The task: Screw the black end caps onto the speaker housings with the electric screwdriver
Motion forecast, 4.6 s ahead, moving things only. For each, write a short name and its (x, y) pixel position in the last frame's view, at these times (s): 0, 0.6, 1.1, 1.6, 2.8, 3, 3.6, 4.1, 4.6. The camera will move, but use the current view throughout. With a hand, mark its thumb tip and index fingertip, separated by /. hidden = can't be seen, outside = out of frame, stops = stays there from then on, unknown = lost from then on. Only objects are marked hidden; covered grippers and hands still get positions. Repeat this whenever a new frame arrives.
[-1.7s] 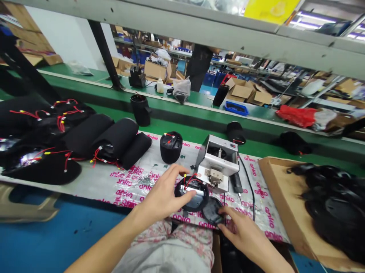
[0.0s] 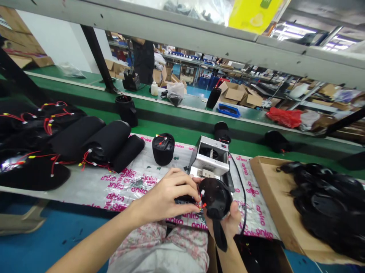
black speaker housing with red wires: (187, 194) (186, 192) (186, 187) (185, 187) (186, 194) (187, 192) (183, 192) (179, 195) (185, 193)
black end cap with strap: (215, 197) (216, 191) (216, 185) (211, 181) (216, 193) (215, 193) (203, 195) (189, 195) (187, 191)
left hand: (202, 209)/(198, 203) (198, 207)/(204, 207) (203, 195)/(192, 196) (202, 197)/(200, 195) (197, 189)/(199, 195) (199, 188)/(200, 193) (192, 194)/(192, 191) (179, 210)/(184, 173) (178, 174)/(189, 176)
right hand: (232, 196)/(205, 179) (232, 189)/(206, 177) (234, 183)/(206, 176) (224, 176)/(199, 166) (230, 206)/(207, 172) (227, 206)/(207, 170) (213, 218)/(197, 175) (171, 217)/(195, 170) (196, 191)/(201, 168)

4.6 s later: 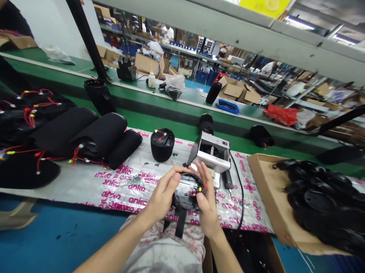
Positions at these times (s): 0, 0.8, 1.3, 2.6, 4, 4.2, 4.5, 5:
black electric screwdriver: (227, 178) (227, 178) (227, 178) (239, 170) hidden hidden (273, 174) (267, 172)
left hand: (179, 173)/(190, 174) (171, 185)/(177, 175) (175, 180)/(180, 174) (190, 171)/(201, 187) (191, 172)/(204, 189) (191, 172)/(203, 188) (190, 171)/(203, 186) (191, 171)/(202, 185)
right hand: (198, 191)/(203, 166) (199, 192)/(196, 182) (198, 196)/(198, 183) (241, 158)/(238, 159) unknown

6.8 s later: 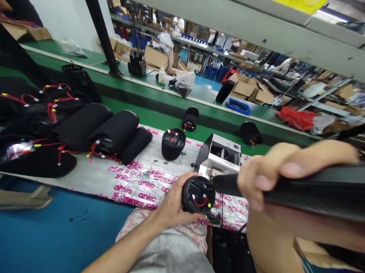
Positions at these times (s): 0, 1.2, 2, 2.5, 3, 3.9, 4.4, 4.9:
black electric screwdriver: hidden (290, 169) (299, 185) (284, 200) (257, 226) (322, 196) (277, 175) (275, 211)

